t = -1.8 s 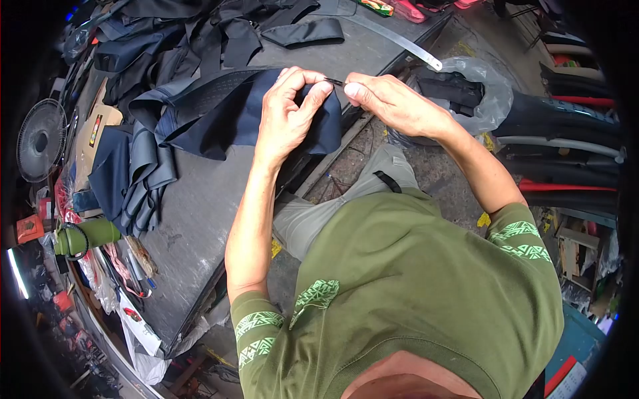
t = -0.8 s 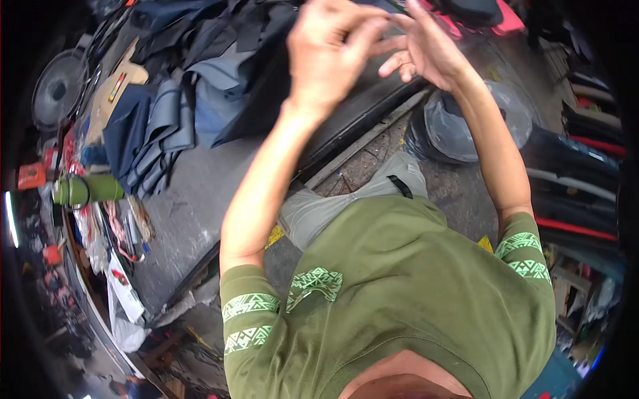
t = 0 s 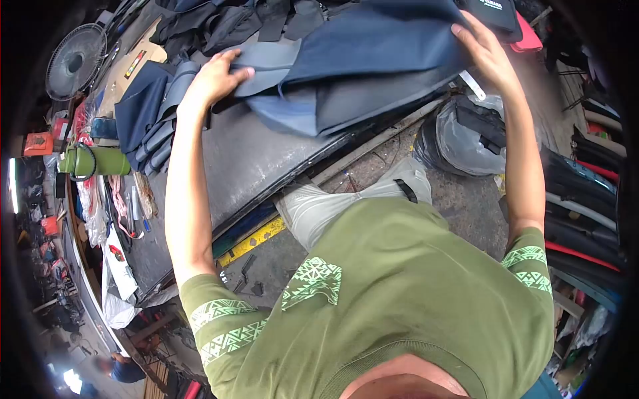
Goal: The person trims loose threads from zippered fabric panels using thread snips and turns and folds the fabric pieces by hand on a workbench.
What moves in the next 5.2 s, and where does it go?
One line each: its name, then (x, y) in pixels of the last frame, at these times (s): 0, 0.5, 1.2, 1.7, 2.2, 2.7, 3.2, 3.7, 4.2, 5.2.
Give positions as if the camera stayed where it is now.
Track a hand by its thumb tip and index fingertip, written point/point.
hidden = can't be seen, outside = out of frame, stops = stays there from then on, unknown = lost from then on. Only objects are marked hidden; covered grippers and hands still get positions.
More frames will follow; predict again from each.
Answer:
navy and grey zippered fabric panel: (344, 68) (343, 77) (330, 53) (313, 73) (308, 74) (312, 77) (323, 73) (314, 93) stops
left hand: (247, 73)/(237, 45) (294, 68)/(271, 50) (274, 47)/(260, 26) (291, 59)/(279, 48) (282, 62)/(268, 38) (290, 45)/(278, 38) (288, 47)/(283, 38) (296, 59)/(292, 47) (296, 61)/(292, 49) (301, 79)/(294, 72)
right hand: (456, 29)/(452, 13) (444, 43)/(445, 35) (453, 25)/(454, 15) (366, 47)/(360, 24) (306, 44)/(314, 31) (350, 48)/(338, 30) (436, 25)/(423, 9) (308, 59)/(310, 42) (308, 61)/(309, 46) (316, 75)/(315, 61)

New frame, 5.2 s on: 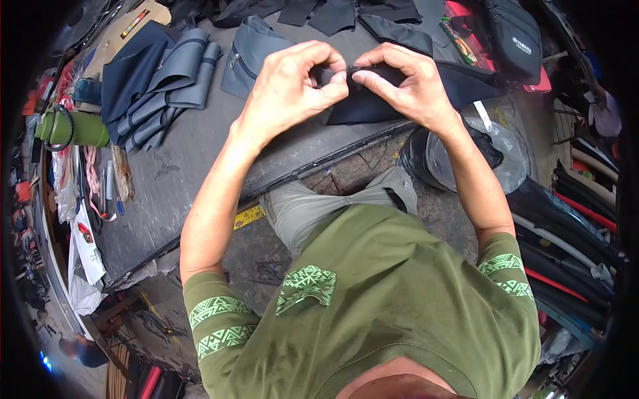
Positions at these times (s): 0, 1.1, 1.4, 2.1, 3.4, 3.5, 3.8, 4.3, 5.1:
navy and grey zippered fabric panel: (357, 100) (361, 110) (361, 114) (364, 118) (372, 83) (366, 84) (358, 87) (365, 84) (350, 64)
left hand: (342, 79)/(335, 69) (342, 94)/(329, 78) (342, 94)/(334, 82) (344, 98)/(334, 87) (256, 61)/(250, 58) (257, 61)/(250, 59) (256, 64)/(250, 61) (259, 53)/(250, 52) (461, 103)/(460, 90)
right hand: (359, 79)/(361, 63) (357, 93)/(362, 77) (357, 97)/(366, 81) (359, 102)/(368, 88) (485, 89)/(486, 82) (486, 90)/(486, 83) (490, 93)/(488, 88) (491, 92)/(487, 91) (466, 102)/(461, 97)

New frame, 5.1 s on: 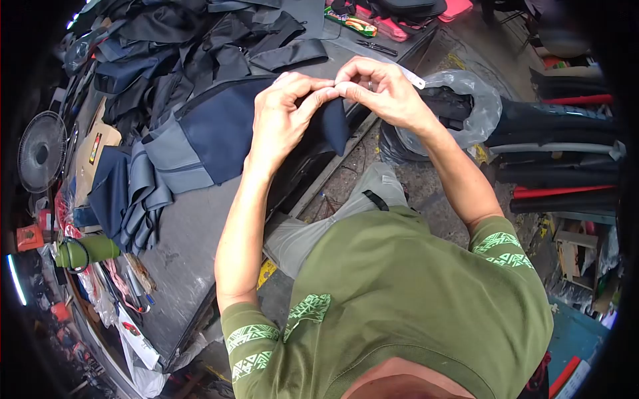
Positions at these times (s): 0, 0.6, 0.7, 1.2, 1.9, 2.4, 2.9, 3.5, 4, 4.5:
black thread snips: (376, 47) (376, 47) (371, 39) (326, 71) (316, 82) (311, 82) (329, 59) (372, 46) (383, 51) (383, 51)
navy and grey zippered fabric panel: (222, 135) (206, 131) (202, 135) (210, 132) (212, 132) (210, 132) (210, 133) (211, 136) (189, 148) (190, 160)
left hand: (334, 95)/(329, 83) (296, 90)/(293, 91) (293, 90)/(290, 91) (304, 89)/(301, 89) (304, 88)/(301, 88) (301, 91)/(297, 88) (298, 88)/(297, 86) (189, 95)/(185, 86) (159, 131)/(157, 115) (163, 173)/(152, 140)
right hand: (341, 89)/(338, 86) (386, 46)/(384, 38) (385, 47)/(382, 38) (339, 76)/(337, 87) (330, 87)/(334, 96) (325, 87)/(332, 96) (341, 65)/(337, 67) (380, 48)/(368, 33) (328, 66)/(326, 57) (246, 149)/(222, 113)

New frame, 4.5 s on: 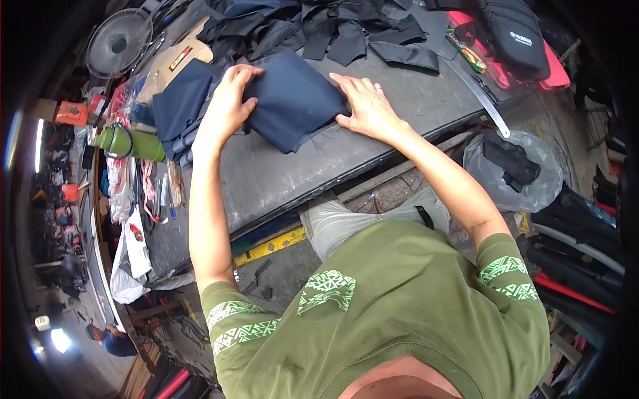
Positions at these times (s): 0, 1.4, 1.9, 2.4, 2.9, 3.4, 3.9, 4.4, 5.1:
navy and grey zippered fabric panel: (290, 102) (173, 97) (193, 127) (192, 112) stops
left hand: (257, 102)/(262, 67) (136, 73)/(135, 70) (215, 84)/(204, 82) (221, 81)/(207, 76) unknown
right hand: (342, 118)/(335, 76) (390, 103)/(397, 85) (390, 102)/(396, 88) (398, 95)/(398, 93) (402, 97)/(400, 87) (385, 88)/(391, 89) outside outside (338, 46)/(334, 8)

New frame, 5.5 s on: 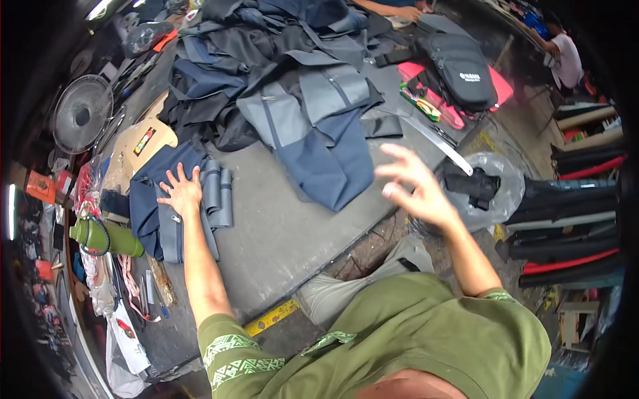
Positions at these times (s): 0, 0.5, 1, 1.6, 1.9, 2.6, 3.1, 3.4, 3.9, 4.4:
black thread snips: (444, 136) (444, 133) (443, 130) (389, 145) (339, 170) (334, 176) (332, 176) stops
navy and grey zippered fabric panel: (312, 128) (312, 128) (309, 131) (313, 154) (307, 165) (306, 169) (305, 171) (304, 172) (305, 174) (303, 177)
left hand: (196, 169)/(177, 164) (192, 162)/(170, 164) (283, 145)/(244, 134) (276, 177)/(272, 176) (274, 196)/(270, 190) (270, 199)/(268, 198) (268, 202)/(267, 202) (268, 204)/(266, 204) (269, 208)/(267, 208) (269, 211)/(266, 208)
right hand: (387, 193)/(381, 174) (430, 139)/(435, 126) (448, 135)/(446, 124) (402, 155)/(394, 144) (339, 179)/(340, 163) (339, 182)/(339, 174) (339, 182)/(339, 174) (336, 182)/(335, 172) (334, 185)/(334, 176) (332, 186)/(331, 173)

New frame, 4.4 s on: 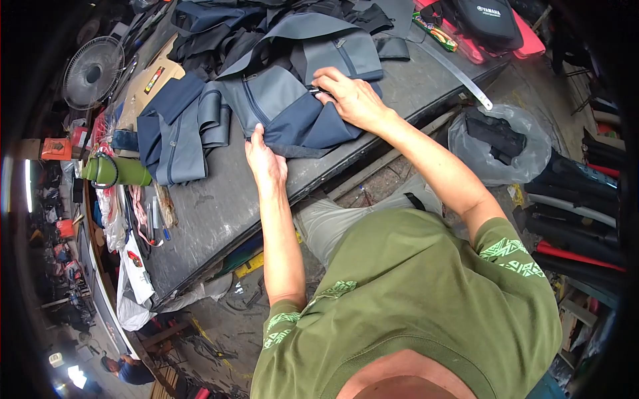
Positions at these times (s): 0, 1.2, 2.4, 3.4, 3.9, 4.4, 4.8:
black thread snips: (316, 90) (313, 103) (438, 49) hidden hidden hidden (446, 56)
navy and grey zippered fabric panel: (297, 92) (291, 100) (300, 99) (298, 146) stops
left hand: (257, 123)/(258, 123) (257, 134)/(256, 129) (258, 131)/(262, 128) (259, 167)/(253, 159) (263, 170)/(257, 162) stops
right hand: (320, 97)/(320, 84) (319, 109)/(320, 101) (438, 53)/(438, 43) (440, 86)/(434, 75) (426, 138)/(425, 131) (422, 140)/(423, 134) (418, 132)/(421, 127)

